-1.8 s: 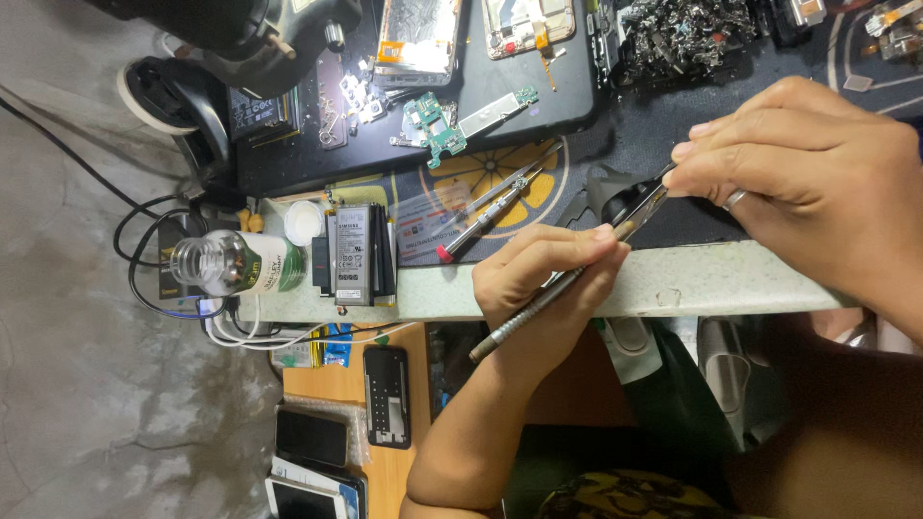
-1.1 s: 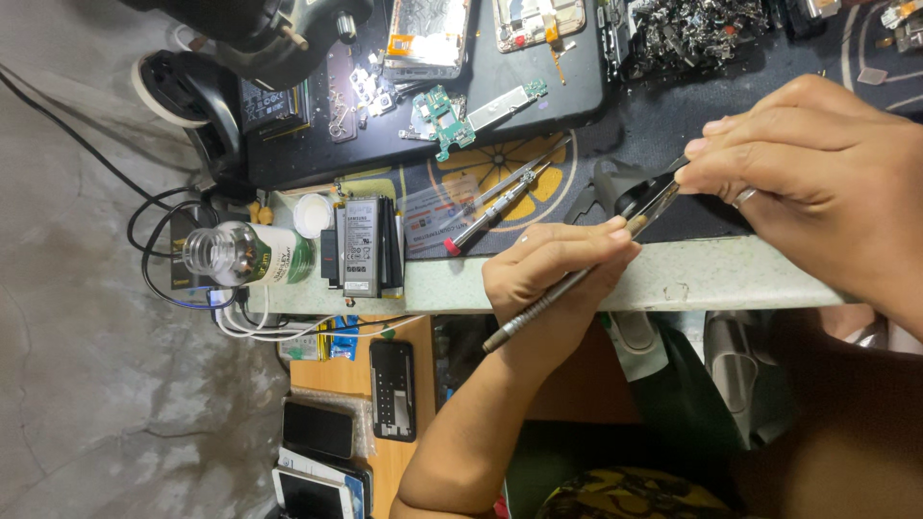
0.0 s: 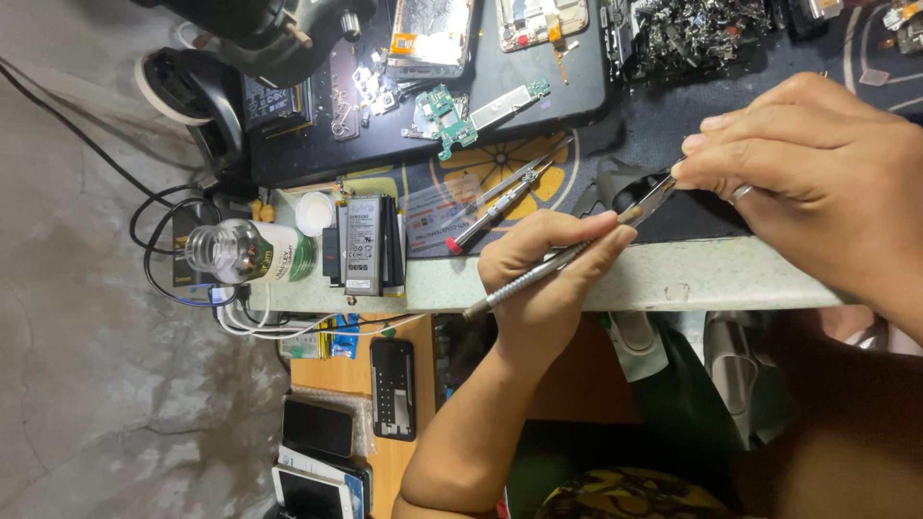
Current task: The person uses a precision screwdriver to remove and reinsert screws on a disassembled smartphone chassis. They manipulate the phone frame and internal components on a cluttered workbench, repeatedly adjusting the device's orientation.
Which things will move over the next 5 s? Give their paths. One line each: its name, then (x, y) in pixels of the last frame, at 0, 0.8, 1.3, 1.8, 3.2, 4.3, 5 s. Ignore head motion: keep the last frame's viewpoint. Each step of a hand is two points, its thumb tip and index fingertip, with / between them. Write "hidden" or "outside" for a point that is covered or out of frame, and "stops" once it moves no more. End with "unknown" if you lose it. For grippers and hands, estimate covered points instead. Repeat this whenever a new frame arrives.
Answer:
silver metal precision tool: (555, 264) (557, 276) (565, 281) (565, 281) (557, 263) stops
right hand: (712, 179)/(686, 158) (691, 174)/(680, 160) (698, 175)/(683, 159) (698, 178)/(680, 165) (709, 174)/(685, 158) (685, 192)/(684, 169) (684, 190)/(687, 163)

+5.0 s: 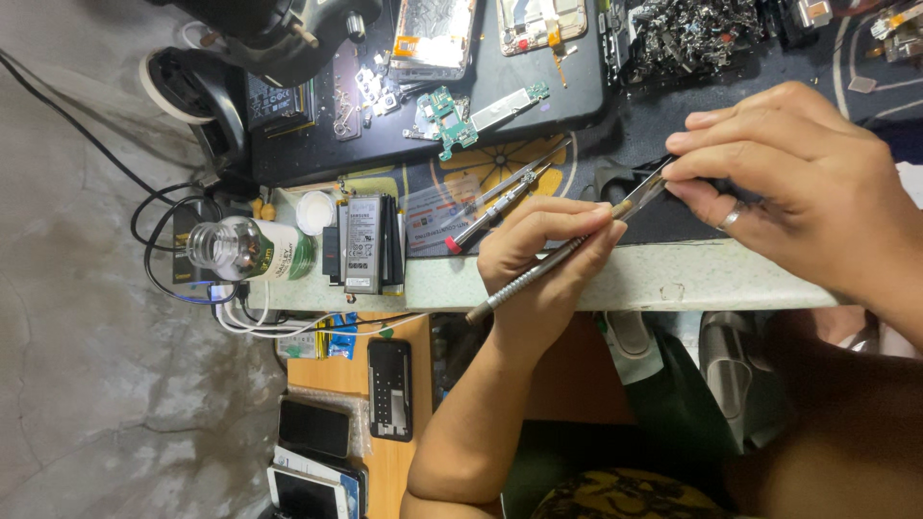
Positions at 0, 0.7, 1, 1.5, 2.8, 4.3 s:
silver metal precision tool: (555, 259) (560, 265) (548, 252) (548, 250) (541, 222) (563, 167)
left hand: (619, 230)/(604, 216) (622, 228)/(607, 216) (611, 224)/(600, 210) (610, 223)/(601, 212) (608, 204)/(599, 190) (618, 158)/(618, 122)
right hand: (678, 191)/(680, 164) (683, 181)/(673, 158) (684, 179)/(676, 157) (692, 177)/(677, 156) (690, 175)/(665, 155) (734, 105)/(705, 122)

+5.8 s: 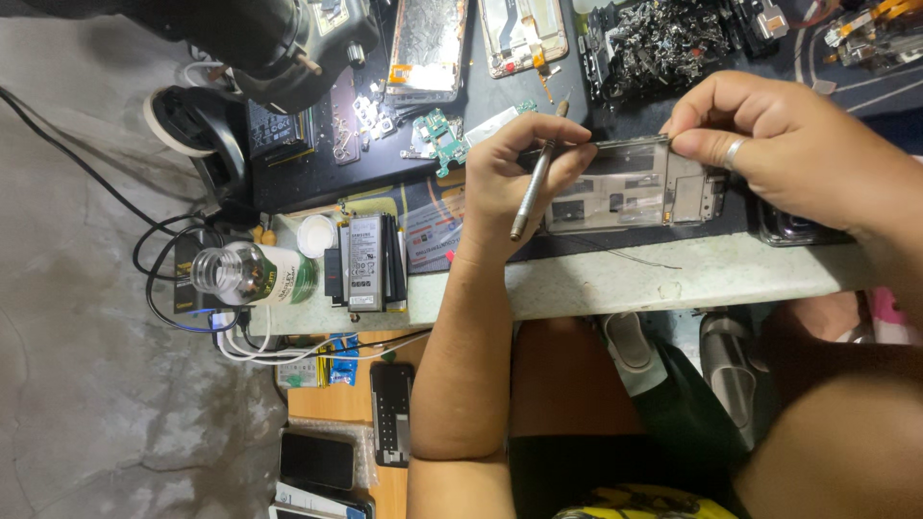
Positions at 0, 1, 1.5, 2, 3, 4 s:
smartphone chassis frame: (632, 186) (631, 182) (629, 175) (624, 177) (623, 176) (627, 161)
left hand: (590, 154)/(582, 135) (586, 152)/(579, 133) (593, 150)/(584, 134) (589, 152)/(580, 135) (588, 147)/(576, 130) (575, 141)/(563, 117)
right hand: (678, 142)/(669, 146) (694, 137)/(678, 120) (696, 147)/(691, 128) (685, 152)/(692, 137) (697, 149)/(691, 131) (683, 122)/(690, 96)

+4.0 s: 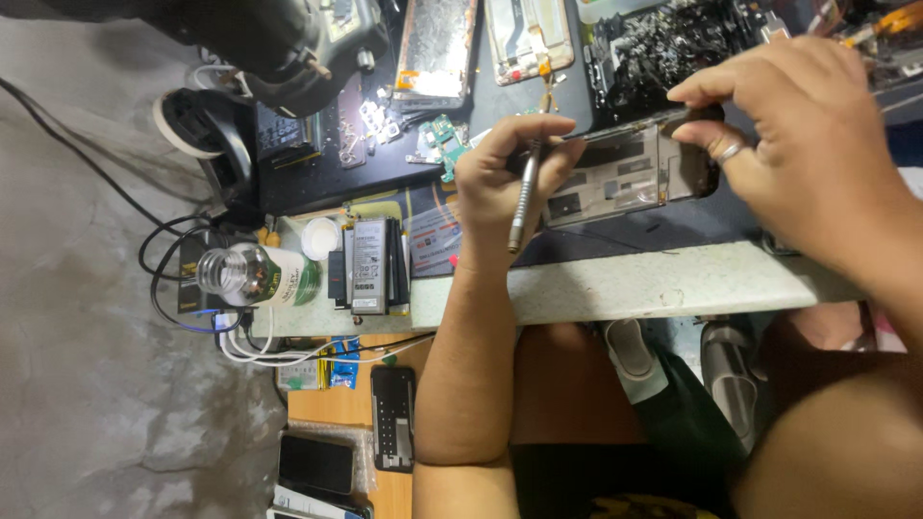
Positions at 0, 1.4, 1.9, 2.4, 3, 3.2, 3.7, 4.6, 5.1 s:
right hand: (680, 133)/(686, 108) (706, 136)/(684, 135) (699, 121)/(699, 117) (702, 110)/(688, 107) (694, 101)/(698, 108) (679, 100)/(681, 100) (670, 102)/(663, 92) (668, 105)/(671, 107) (684, 113)/(674, 110)

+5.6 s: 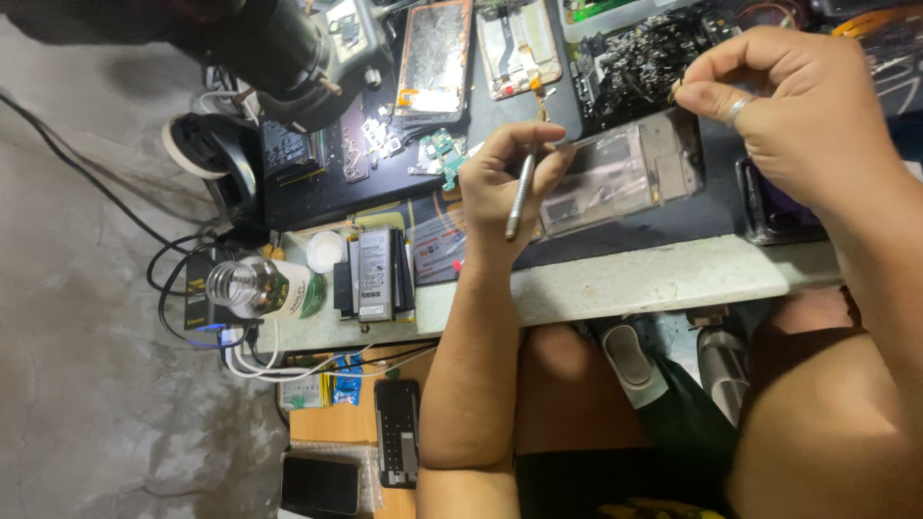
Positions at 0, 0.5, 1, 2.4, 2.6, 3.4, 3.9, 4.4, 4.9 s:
silver metal precision tool: (526, 173) (572, 194) (539, 193) (536, 181) (536, 183) (529, 178) stops
smartphone chassis frame: (614, 174) (634, 221) stops
tiny flex cable: (674, 92) (687, 111) (602, 161) (600, 162) (598, 163) (592, 166) stops
left hand: (567, 154)/(556, 133) (600, 190)/(590, 176) (593, 175)/(577, 167) (583, 168)/(571, 141) (582, 167)/(570, 144) (580, 162)/(562, 143) (582, 164)/(564, 146) (579, 168)/(563, 142) (573, 168)/(562, 146)
right hand: (692, 97)/(694, 90) (703, 108)/(696, 109) (614, 164)/(609, 166) (619, 150)/(611, 157) (615, 157)/(608, 160) (601, 172)/(604, 171) (603, 174)/(601, 174) (599, 175)/(602, 176) (605, 167)/(602, 164)

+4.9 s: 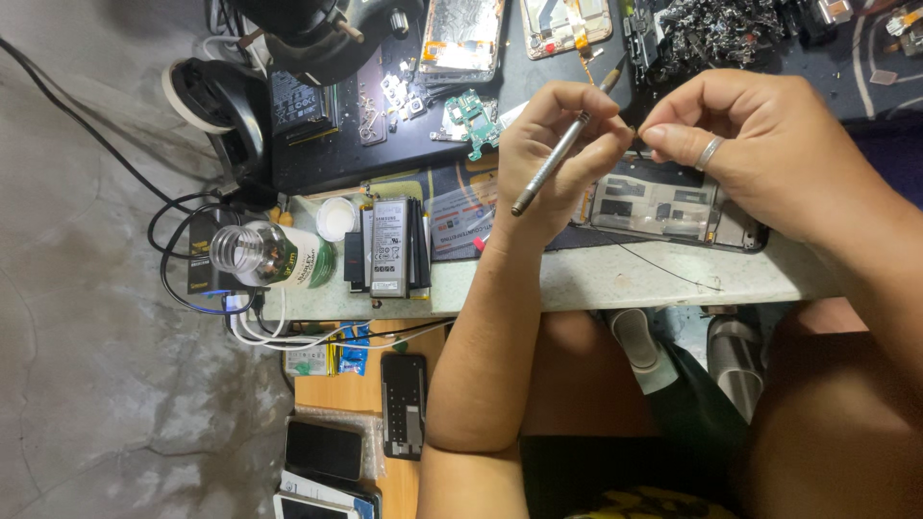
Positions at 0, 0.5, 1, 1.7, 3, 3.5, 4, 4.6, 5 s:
right hand: (657, 138)/(652, 135) (665, 128)/(658, 133) (661, 128)/(648, 133) (661, 131)/(648, 137) (659, 137)/(647, 144) (657, 129)/(646, 138) (660, 117)/(650, 132) stops

